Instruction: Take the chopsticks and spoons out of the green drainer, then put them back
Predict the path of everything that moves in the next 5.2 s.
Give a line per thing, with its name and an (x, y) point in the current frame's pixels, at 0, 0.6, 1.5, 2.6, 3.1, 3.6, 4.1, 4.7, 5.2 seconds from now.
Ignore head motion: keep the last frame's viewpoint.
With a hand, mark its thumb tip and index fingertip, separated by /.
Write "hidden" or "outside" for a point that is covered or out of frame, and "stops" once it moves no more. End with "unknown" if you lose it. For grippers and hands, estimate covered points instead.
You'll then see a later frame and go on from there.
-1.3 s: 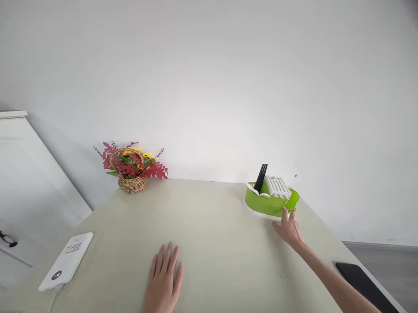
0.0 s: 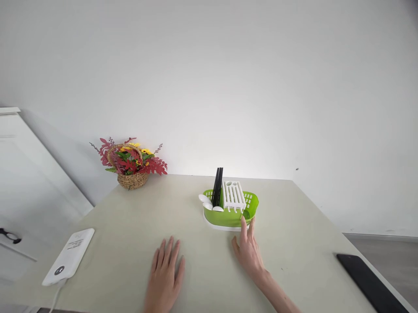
green drainer with white rack: (230, 209) (222, 215) stops
bunch of black chopsticks: (217, 188) (209, 192) (211, 189) (159, 189) (126, 252) (126, 248) (126, 249) (115, 312) (115, 312)
bunch of white spoons: (208, 204) (198, 208) (198, 208) (198, 208) (198, 208) (198, 208) (198, 208) (198, 208) (205, 211)
left hand: (182, 263)/(180, 241) (182, 262)/(181, 242) (219, 179)/(212, 179) (148, 169)/(151, 171) (152, 216)/(142, 219) (153, 215)/(146, 213) (149, 214)/(142, 213) (195, 195)/(198, 195) (215, 217)/(210, 213)
right hand: (238, 237)/(241, 215) (232, 248)/(239, 225) (255, 267)/(257, 249) (255, 270)/(256, 253) (255, 271)/(256, 255) (256, 273)/(256, 257) (257, 274)/(256, 258) (258, 273)/(256, 257) (258, 271)/(254, 256)

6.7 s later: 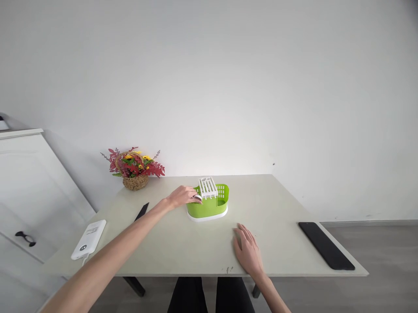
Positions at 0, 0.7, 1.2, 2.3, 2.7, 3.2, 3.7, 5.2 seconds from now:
green drainer with white rack: (208, 202) (208, 202) (208, 202) (208, 202) (208, 202) (208, 202) (208, 202) (198, 193)
bunch of white spoons: (197, 197) (192, 180) (193, 176) (160, 197) (157, 220) (158, 224) stops
left hand: (202, 203)/(194, 202) (196, 171)/(188, 178) (197, 167)/(191, 173) (167, 183)/(160, 189) (166, 207)/(158, 213) (168, 211)/(162, 215) (167, 212)/(160, 215) (201, 187)/(204, 178)

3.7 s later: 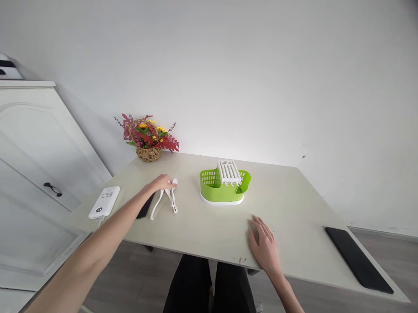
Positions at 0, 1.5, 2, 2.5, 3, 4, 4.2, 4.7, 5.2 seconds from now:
green drainer with white rack: (225, 185) (212, 173) (180, 165) (175, 165) stops
left hand: (177, 187)/(170, 189) (219, 168)/(223, 159) (179, 157)/(182, 147) (175, 161)/(175, 153) (195, 221)/(194, 234) (194, 224)/(192, 238) (194, 224)/(192, 238) (195, 224)/(191, 237) (195, 222)/(192, 235)

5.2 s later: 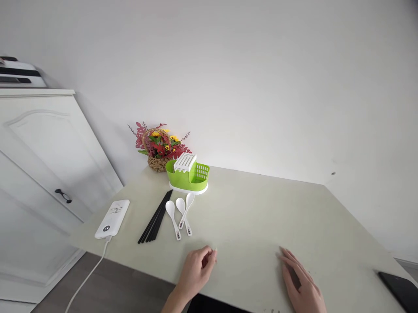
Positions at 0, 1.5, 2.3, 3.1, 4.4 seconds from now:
left hand: (217, 253)/(213, 268) (206, 268)/(203, 281) (157, 237)/(145, 224) unknown

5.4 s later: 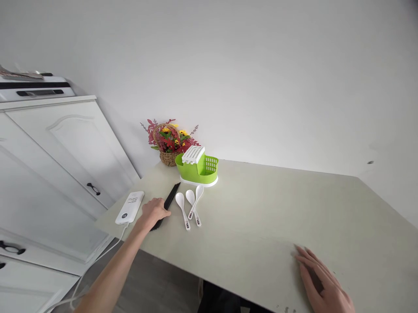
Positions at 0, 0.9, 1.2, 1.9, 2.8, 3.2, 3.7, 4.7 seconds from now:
bunch of black chopsticks: (167, 203) (156, 192) (215, 207) (240, 218) (238, 231) stops
bunch of white spoons: (190, 206) (190, 206) (190, 206) (190, 206) (190, 198) (192, 197) (235, 203) (284, 230)
left hand: (166, 214)/(162, 211) (158, 202)/(158, 204) (212, 215)/(209, 221) (232, 233)/(233, 224) (193, 207)/(180, 198) (190, 204)/(187, 196) (221, 221)/(230, 204) (276, 255)/(284, 228)
right hand: (300, 270)/(295, 253) (299, 267)/(292, 257) (301, 267)/(293, 258) (305, 265)/(295, 255) (305, 264)/(296, 255) (303, 264)/(295, 254) (303, 262)/(294, 254) (307, 261)/(296, 252)

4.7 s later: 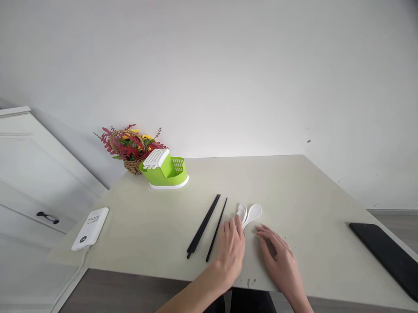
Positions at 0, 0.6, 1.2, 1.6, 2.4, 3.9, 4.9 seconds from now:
green drainer with white rack: (164, 170) (167, 171) (231, 172) (240, 175) (237, 177) stops
bunch of white spoons: (246, 218) (239, 229) stops
left hand: (241, 243)/(245, 216) (155, 163)/(155, 157) (236, 165)/(233, 158) (243, 172)/(242, 161) (201, 223)/(197, 229) (190, 224)/(189, 226) (191, 223)/(190, 226)

